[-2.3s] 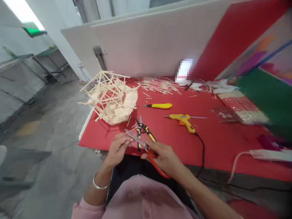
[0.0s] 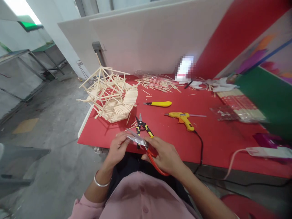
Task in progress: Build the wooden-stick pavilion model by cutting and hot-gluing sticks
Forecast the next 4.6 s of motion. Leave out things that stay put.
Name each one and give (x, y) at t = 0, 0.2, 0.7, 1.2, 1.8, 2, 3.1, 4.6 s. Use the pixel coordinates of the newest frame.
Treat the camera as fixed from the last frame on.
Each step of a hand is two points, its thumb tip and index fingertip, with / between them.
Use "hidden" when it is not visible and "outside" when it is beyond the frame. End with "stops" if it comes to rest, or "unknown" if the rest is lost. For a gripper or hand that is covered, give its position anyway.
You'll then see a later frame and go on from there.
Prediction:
scissors with red and yellow handles: (147, 146) (146, 146) (164, 133) (169, 136) (169, 136) (169, 136) (169, 136) hidden
yellow hot glue gun: (183, 117) (183, 117) (183, 117) (183, 117) (183, 117) (183, 117) (183, 119) (134, 103)
short wooden stick: (127, 138) (127, 138) (125, 136) (128, 135) (128, 139) (123, 135) (122, 124) (111, 114)
left hand: (130, 137)/(134, 142) (130, 138)/(133, 142) (124, 133)/(124, 134) (127, 132)/(128, 132) (124, 141)/(128, 143) (122, 137)/(125, 138) (125, 127)/(125, 129) (113, 114)/(116, 121)
right hand: (142, 156)/(143, 139) (141, 156)/(143, 140) (159, 138)/(165, 131) (142, 142)/(141, 135) (132, 138)/(137, 141) (139, 133)/(133, 132) (187, 129)/(191, 125) (130, 108)/(133, 103)

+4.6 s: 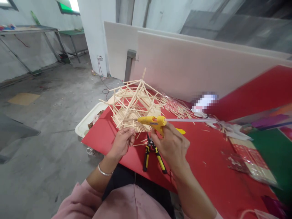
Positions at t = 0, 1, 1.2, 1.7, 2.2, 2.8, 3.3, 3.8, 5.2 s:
yellow hot glue gun: (156, 123) (154, 123) (154, 123) (154, 123) (159, 129) (158, 129) (162, 130) (163, 130) (225, 165)
left hand: (135, 128)/(134, 135) (135, 127)/(134, 134) (135, 127)/(135, 134) (135, 127)/(134, 134) (134, 126)/(133, 134) (136, 128)/(135, 135) (137, 127)/(137, 135) (137, 126)/(137, 135) (160, 163)/(155, 169)
right hand: (155, 128)/(159, 124) (156, 128)/(158, 124) (156, 128)/(158, 124) (155, 128)/(159, 127) (159, 134)/(163, 135) (158, 134)/(162, 134) (160, 135)/(163, 135) (162, 136)/(164, 137) (236, 183)/(229, 176)

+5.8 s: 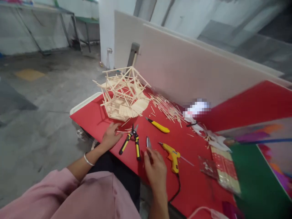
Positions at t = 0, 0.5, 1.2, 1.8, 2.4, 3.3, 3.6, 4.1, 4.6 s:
bunch of wooden sticks: hidden hidden hidden hidden hidden hidden hidden (152, 97) (155, 91)
left hand: (123, 132)/(122, 126) (121, 141)/(121, 144) (128, 125)/(130, 131) (128, 133)/(128, 134) (149, 126)/(154, 120) (146, 126)/(152, 123) (147, 124)/(152, 121) (148, 126)/(152, 123) (147, 128)/(152, 125)
right hand: (147, 154)/(146, 149) (119, 145)/(116, 142) (130, 150)/(127, 152) (153, 134)/(150, 135) (170, 113)/(173, 112) (162, 107)/(164, 105) (151, 97)/(153, 95) (152, 97)/(155, 95) (153, 91)/(155, 90)

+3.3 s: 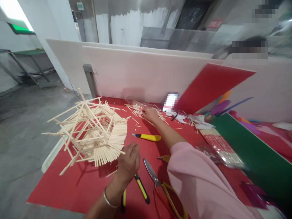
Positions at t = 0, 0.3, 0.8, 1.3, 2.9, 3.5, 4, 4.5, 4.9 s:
bunch of wooden sticks: hidden hidden (129, 107) (128, 101) (114, 166) (111, 169) stops
long wooden stick: hidden hidden hidden hidden hidden (118, 211) (85, 213) (88, 203) (90, 201)
right hand: (142, 114)/(143, 111) (128, 108)/(129, 105) (129, 107)/(131, 105) (127, 102)/(129, 100) (123, 152)/(125, 158) (121, 189)/(118, 183) outside outside outside

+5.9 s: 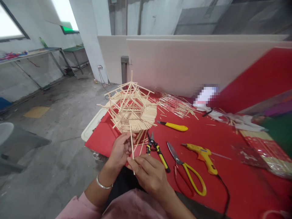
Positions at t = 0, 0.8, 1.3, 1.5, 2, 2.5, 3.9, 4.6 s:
black and yellow snips: (152, 144) (152, 144) (152, 144) (153, 146) (169, 144) (169, 147) (154, 165) (155, 163)
long wooden stick: (132, 147) (134, 149) (134, 151) (134, 150) (134, 149) (132, 150) (151, 156) (156, 156)
left hand: (132, 133)/(134, 136) (133, 131)/(134, 133) (133, 132)/(133, 133) (133, 132)/(133, 133) (132, 132)/(133, 133) (131, 132)/(132, 133) (146, 162)/(151, 168) (154, 166)/(156, 168)
right hand: (133, 166)/(128, 159) (140, 164)/(132, 156) (161, 158)/(159, 149) (161, 160)/(157, 153) (167, 165)/(168, 159) (170, 168)/(169, 163) (164, 182)/(161, 156) (159, 177)/(153, 158)

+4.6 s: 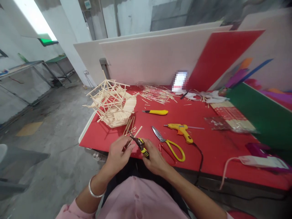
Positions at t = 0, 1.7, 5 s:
black and yellow snips: (140, 145) (145, 142) (139, 137)
long wooden stick: (135, 136) (128, 136) hidden
left hand: (133, 144)/(136, 145) (130, 136)/(131, 140) (104, 111)/(103, 111)
right hand: (145, 155)/(137, 141) (149, 151)/(144, 140) (116, 137)/(112, 135)

